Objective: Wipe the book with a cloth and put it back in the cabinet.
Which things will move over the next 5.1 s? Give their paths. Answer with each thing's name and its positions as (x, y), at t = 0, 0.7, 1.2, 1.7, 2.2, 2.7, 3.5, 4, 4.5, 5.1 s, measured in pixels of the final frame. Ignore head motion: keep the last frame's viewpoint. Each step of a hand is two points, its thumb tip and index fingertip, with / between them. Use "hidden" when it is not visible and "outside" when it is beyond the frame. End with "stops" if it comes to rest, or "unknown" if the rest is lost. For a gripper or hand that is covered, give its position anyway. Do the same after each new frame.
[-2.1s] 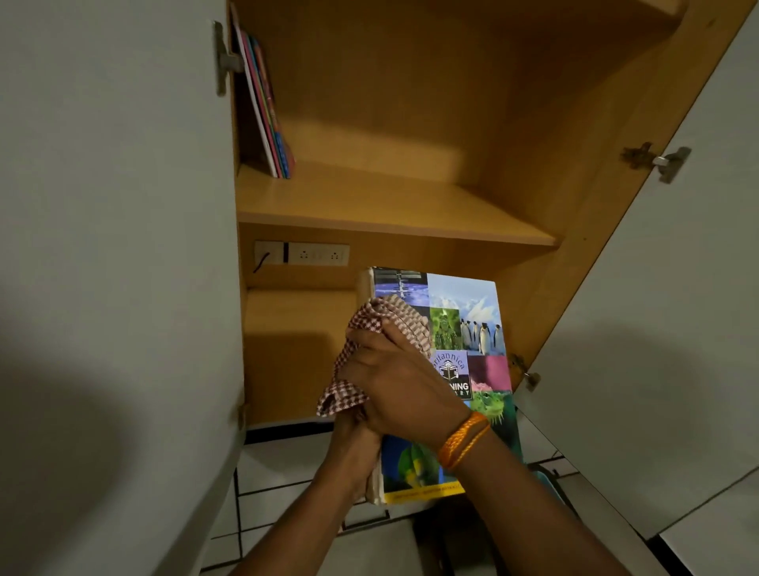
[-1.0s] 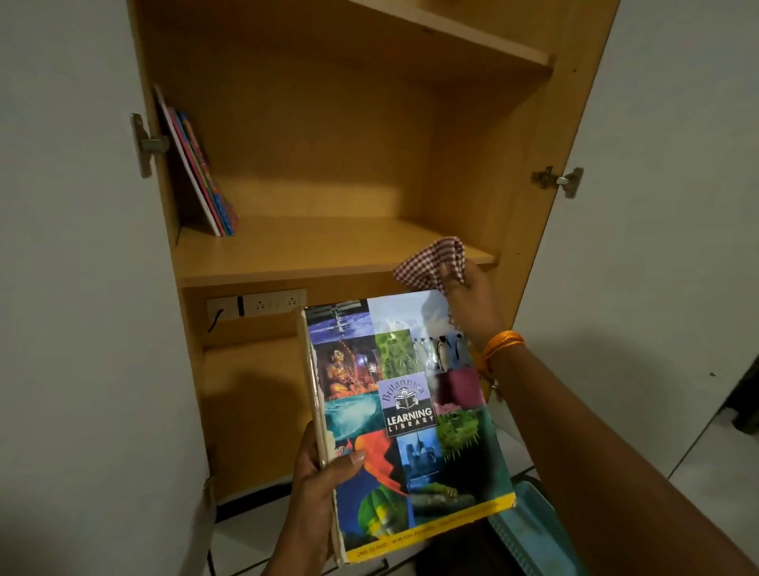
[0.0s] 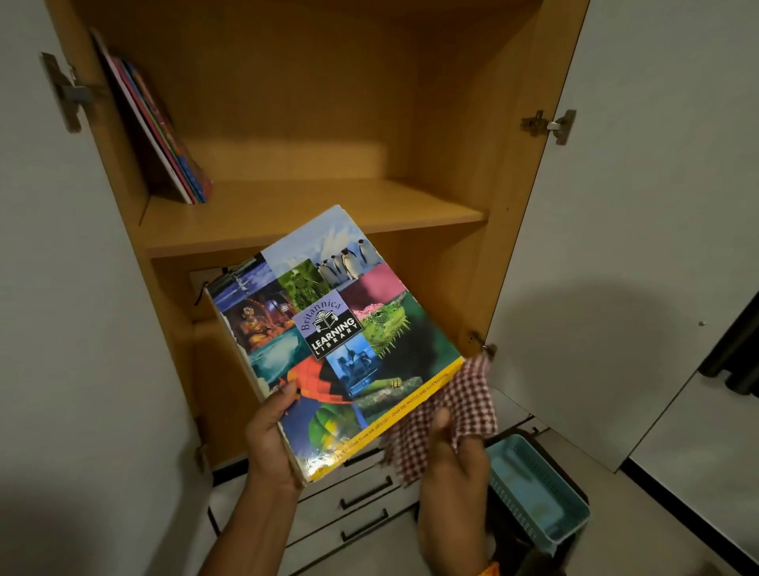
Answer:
thick Britannica Learning Library book: (334, 340) (390, 342) (447, 330) (411, 360) (416, 368) (404, 388) (397, 393) (405, 399) (400, 400) (397, 399)
red and white checkered cloth: (448, 416) (453, 442) (536, 401) (474, 376) (447, 416) (405, 361) (362, 325) (399, 300) (360, 378) (377, 346)
left hand: (289, 383)/(304, 379) (369, 387)/(352, 366) (497, 314)/(427, 275) (364, 266)/(396, 320) (389, 365)/(394, 370) (346, 432)/(366, 414) (359, 424)/(355, 411) (372, 425)/(347, 411) (343, 421)/(363, 419) (341, 376)/(335, 382)
right hand: (437, 412)/(428, 398) (425, 380)/(401, 374) (464, 372)/(467, 371) (452, 401)/(449, 342) (443, 439)/(424, 389) (387, 388)/(376, 344) (340, 377)/(321, 323) (360, 319)/(364, 278) (335, 416)/(318, 377) (338, 379)/(332, 340)

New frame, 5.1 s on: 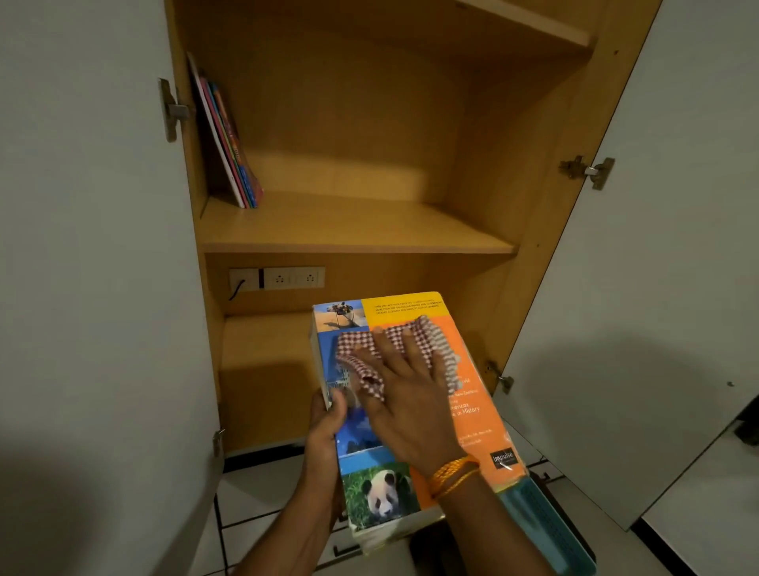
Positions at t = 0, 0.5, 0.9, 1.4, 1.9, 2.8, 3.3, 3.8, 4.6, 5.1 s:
thick Britannica Learning Library book: (409, 410) (377, 386) (388, 379) (393, 388) (426, 413) (387, 228) (368, 140) (330, 113) (282, 144) (274, 145)
red and white checkered cloth: (397, 356) (451, 405) (384, 417) (459, 390) (483, 330) hidden hidden (348, 168) (297, 170) (285, 172)
left hand: (362, 378)/(353, 386) (333, 380)/(351, 395) (341, 376)/(359, 379) (351, 389)/(345, 390) (375, 426)/(344, 403) unknown
right hand: (358, 381)/(357, 345) (421, 432)/(418, 384) (344, 466)/(342, 401) (455, 411)/(456, 373) (491, 313)/(464, 316) unknown

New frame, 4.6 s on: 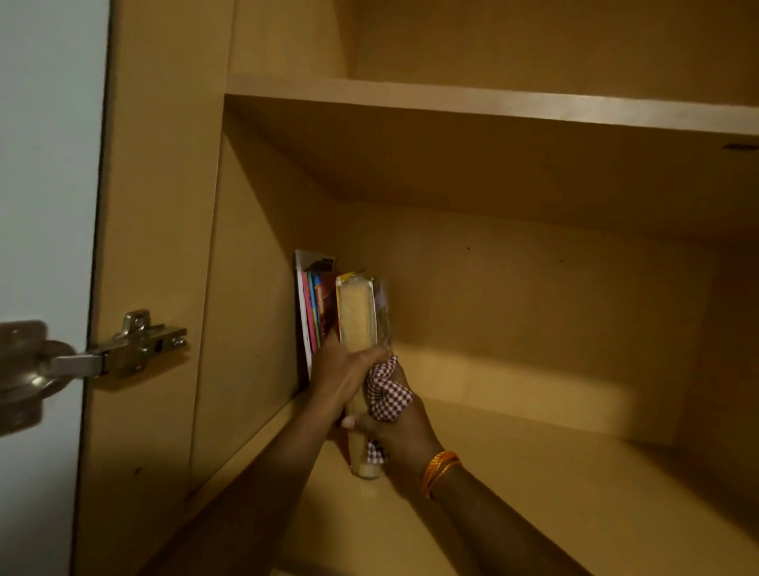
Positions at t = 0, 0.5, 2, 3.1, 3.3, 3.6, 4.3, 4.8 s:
thick Britannica Learning Library book: (362, 362) (365, 353) (351, 346) (342, 347) (342, 347) (342, 347) (342, 347) hidden
red and white checkered cloth: (387, 395) (381, 385) (372, 380) (417, 380) (426, 395) (450, 426) outside hidden
left hand: (394, 349)/(363, 328) (386, 337)/(343, 314) (333, 351)/(312, 292) (400, 372)/(373, 336) (416, 365)/(411, 368) (428, 385)/(433, 386) outside unknown
right hand: (342, 419)/(370, 357) (357, 437)/(377, 353) (367, 420)/(364, 349) (401, 378)/(406, 360) (416, 395)/(415, 367) (471, 397)/(454, 392) outside unknown

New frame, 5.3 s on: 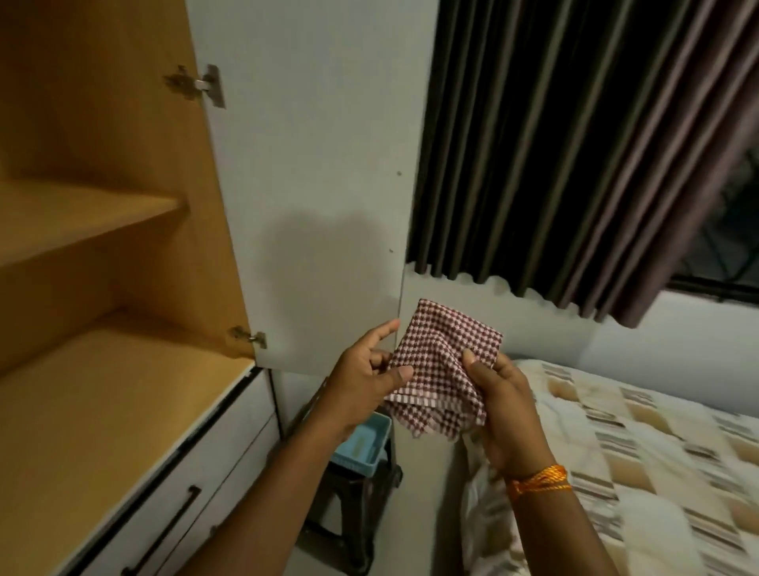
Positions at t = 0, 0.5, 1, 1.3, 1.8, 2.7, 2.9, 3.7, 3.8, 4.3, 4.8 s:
red and white checkered cloth: (441, 366) (614, 506) outside outside outside outside outside outside outside outside (387, 533)
purple Quantitative Aptitude book: hidden outside outside outside outside outside outside outside outside (619, 561) (318, 482)
left hand: (407, 372)/(398, 324) (599, 474)/(591, 463) outside outside outside outside outside outside outside outside/(547, 550) (296, 541)/(279, 479)
right hand: (470, 355)/(460, 340) (629, 511)/(633, 482) outside outside outside outside outside outside outside outside (393, 524)/(403, 490)

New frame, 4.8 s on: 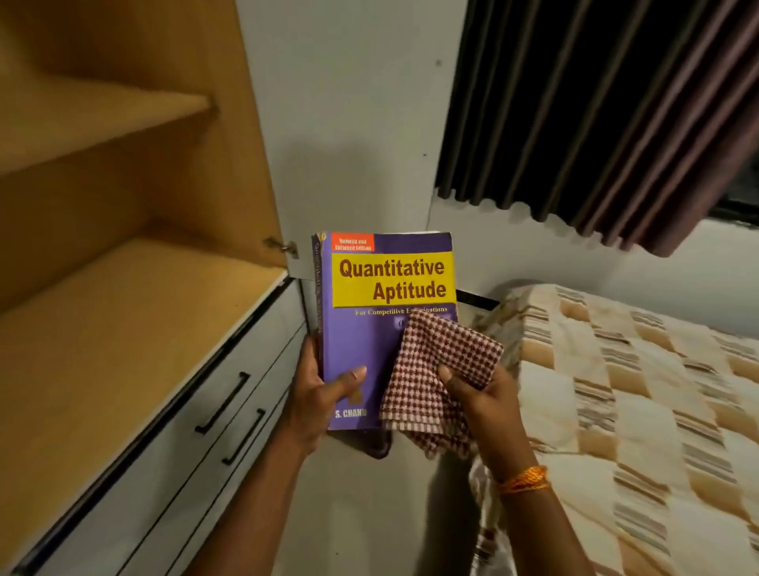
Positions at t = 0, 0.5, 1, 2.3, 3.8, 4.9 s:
red and white checkered cloth: (436, 380) (384, 287) (248, 281) (252, 225) (231, 353) (321, 289)
purple Quantitative Aptitude book: (385, 330) (278, 303) (251, 305) (227, 305) (168, 317) (219, 301)
left hand: (366, 375)/(345, 338) (273, 350)/(241, 321) (251, 352)/(209, 326) (239, 348)/(198, 320) (124, 351)/(206, 332) (204, 322)/(176, 312)
right hand: (442, 374)/(451, 349) (391, 281)/(398, 256) (230, 324)/(201, 285) (228, 258)/(194, 208) (216, 417)/(175, 373) (274, 311)/(275, 290)

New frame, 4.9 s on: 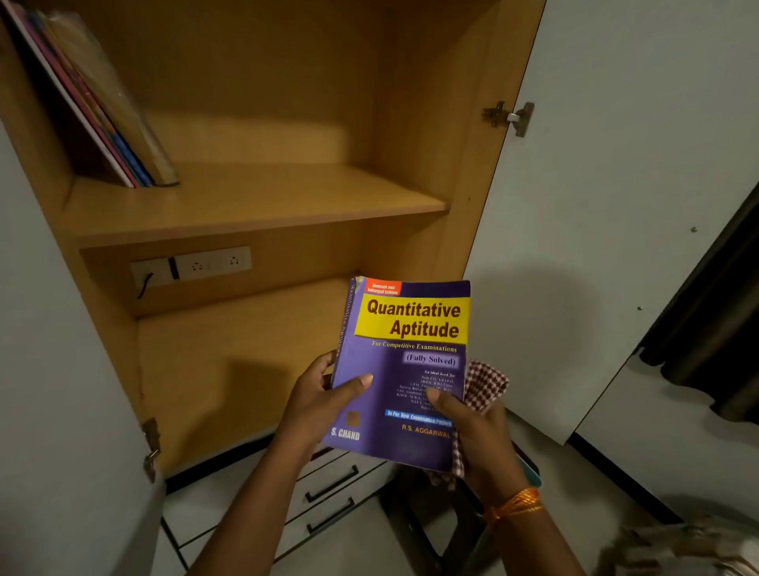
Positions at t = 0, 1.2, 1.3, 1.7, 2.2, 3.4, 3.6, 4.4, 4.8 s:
red and white checkered cloth: (480, 398) (436, 362) (448, 337) (399, 356) (405, 308) (358, 397) (397, 383) (410, 385) (428, 318)
purple Quantitative Aptitude book: (401, 371) (371, 366) (381, 374) (389, 384) (401, 399) (360, 365) (353, 363) (346, 358) (386, 384)
left hand: (375, 377)/(355, 356) (360, 346)/(366, 337) (367, 359)/(371, 346) (357, 389)/(371, 358) (369, 402)/(387, 371) (317, 384)/(347, 372) (334, 407)/(344, 367) (334, 401)/(341, 365) (361, 424)/(367, 385)
right hand: (433, 397)/(438, 377) (436, 381)/(431, 341) (446, 362)/(450, 316) (377, 392)/(377, 339) (369, 326)/(375, 281) (342, 445)/(325, 390) (377, 423)/(365, 374) (396, 424)/(389, 374) (425, 313)/(416, 313)

